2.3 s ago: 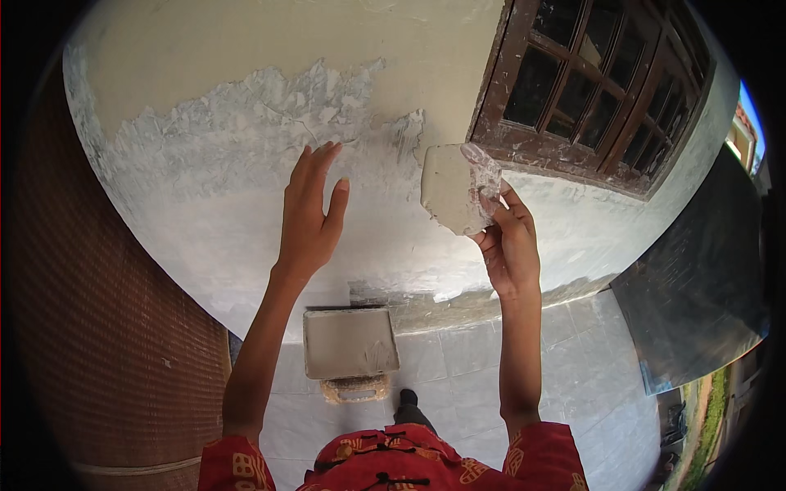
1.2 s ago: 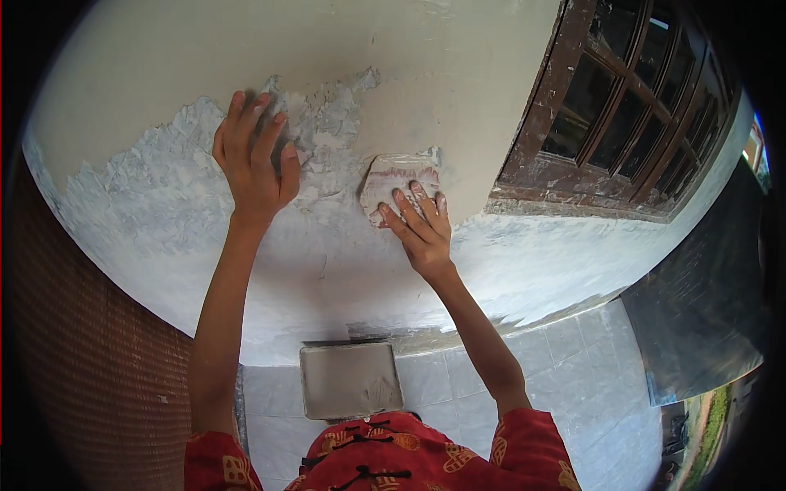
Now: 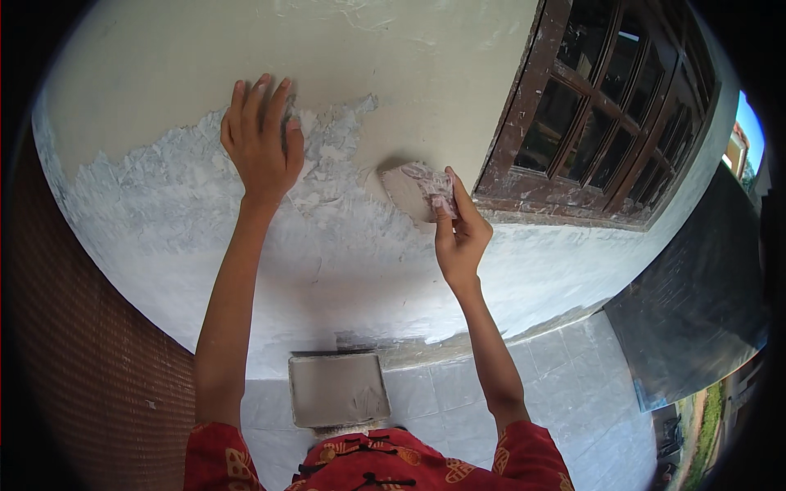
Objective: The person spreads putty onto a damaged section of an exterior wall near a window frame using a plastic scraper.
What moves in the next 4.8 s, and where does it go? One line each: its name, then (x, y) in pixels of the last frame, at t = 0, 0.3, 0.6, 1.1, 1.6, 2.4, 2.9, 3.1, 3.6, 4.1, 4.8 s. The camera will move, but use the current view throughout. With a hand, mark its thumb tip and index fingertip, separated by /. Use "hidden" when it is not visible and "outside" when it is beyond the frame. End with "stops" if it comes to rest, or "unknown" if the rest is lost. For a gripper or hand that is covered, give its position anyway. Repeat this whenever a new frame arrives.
putty-covered plastic scraper: (419, 191) (471, 163) (433, 176) (453, 174) (401, 181) (442, 176) (383, 182) (447, 173) (406, 183) (469, 170) (464, 171)
left hand: (293, 118)/(287, 85) (284, 117)/(273, 79) (283, 120)/(272, 81) (280, 121)/(273, 85) (279, 120)/(268, 85) (279, 125)/(271, 95) (276, 122)/(263, 94) (280, 126)/(268, 98) (276, 123)/(264, 98) (279, 129)/(270, 102) (280, 129)/(271, 103)
right hand: (439, 202)/(450, 172) (479, 179)/(497, 158) (452, 190)/(470, 170) (463, 189)/(481, 169) (430, 191)/(446, 170) (454, 185)/(468, 164) (420, 187)/(433, 165) (459, 185)/(476, 165) (438, 193)/(451, 173) (474, 188)/(492, 172) (469, 192)/(487, 174)

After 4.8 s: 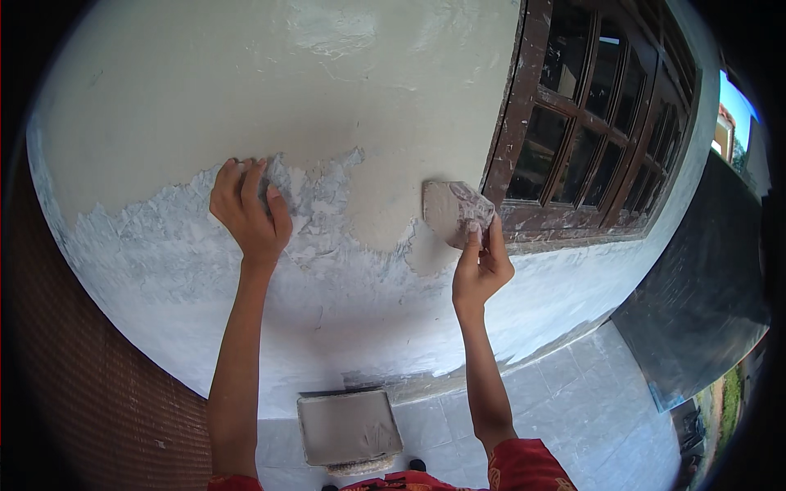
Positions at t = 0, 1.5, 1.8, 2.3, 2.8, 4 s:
putty-covered plastic scraper: (457, 212) (467, 237) (453, 235) (454, 228) (463, 211) (399, 244)
right hand: (464, 233)/(480, 213) (473, 254)/(487, 237) (467, 253)/(480, 236) (466, 243)/(481, 227) (481, 229)/(497, 214) (429, 258)/(442, 239)

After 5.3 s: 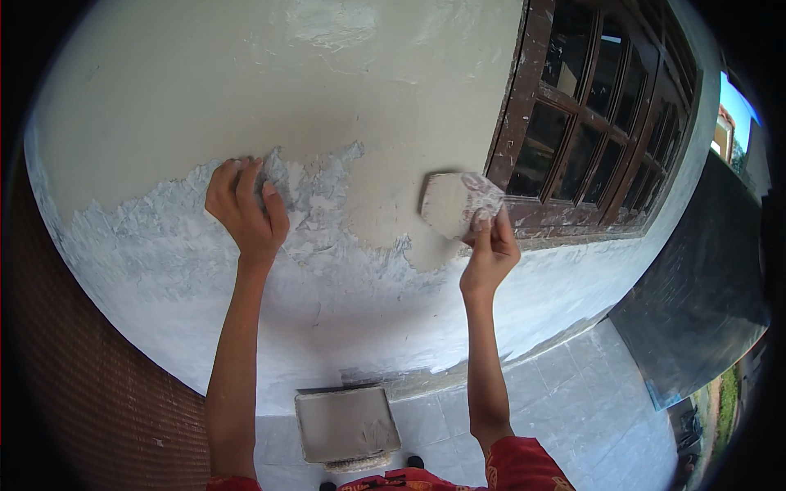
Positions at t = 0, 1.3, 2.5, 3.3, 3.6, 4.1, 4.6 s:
putty-covered plastic scraper: (462, 205) (470, 200) (424, 200) (438, 230) (460, 220) (459, 223) (488, 229)
right hand: (477, 220)/(490, 201) (481, 215)/(494, 199) (453, 214)/(471, 196) (451, 241)/(466, 221) (470, 235)/(483, 218) (462, 239)/(476, 223) (493, 247)/(506, 233)

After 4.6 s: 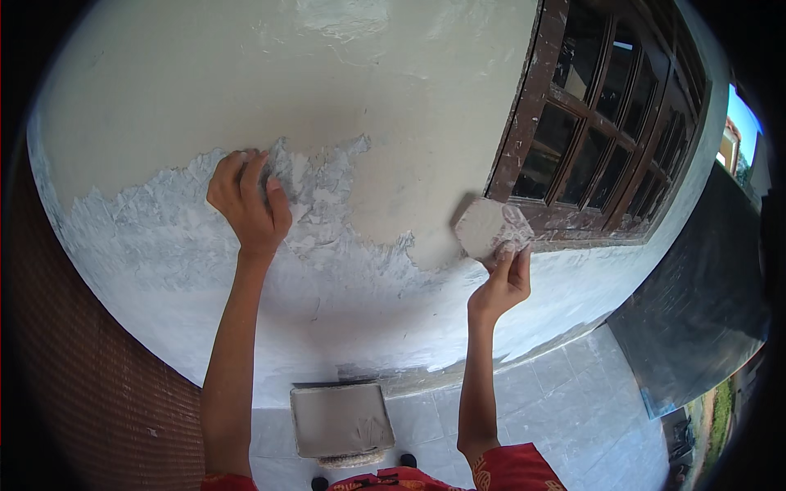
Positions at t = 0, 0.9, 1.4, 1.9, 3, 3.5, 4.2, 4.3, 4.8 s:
putty-covered plastic scraper: (493, 230) (513, 235) (510, 240) (488, 240) (540, 243) (460, 328) (414, 455) (423, 465) (400, 446)
left hand: (271, 176)/(260, 153) (267, 178)/(259, 154) (266, 180)/(256, 157) (265, 181)/(254, 157) (267, 174)/(257, 150) (280, 290)/(277, 265) (298, 471)/(290, 457) (321, 487)/(313, 473) (337, 468)/(331, 468)
right hand: (497, 248)/(511, 234) (513, 248)/(522, 237) (515, 257)/(525, 246) (493, 255)/(502, 242) (550, 262)/(557, 251) (486, 356)/(495, 327) (430, 459)/(430, 451) (437, 467)/(438, 459) (409, 449)/(406, 442)

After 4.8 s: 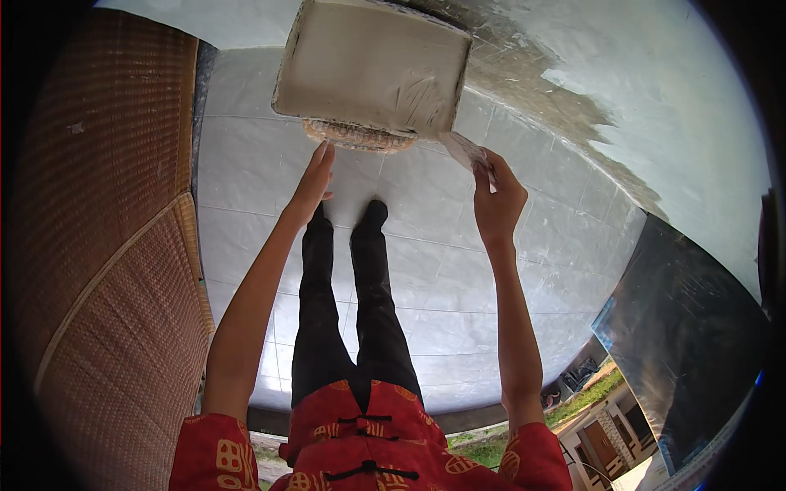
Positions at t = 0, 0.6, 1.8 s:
putty-covered plastic scraper: (464, 151) (416, 88) (417, 121)
left hand: (329, 147)/(319, 144) (330, 114)/(335, 124) (335, 117)/(340, 123)
right hand: (478, 165)/(479, 151) (433, 94)/(417, 87) (433, 120)/(423, 112)

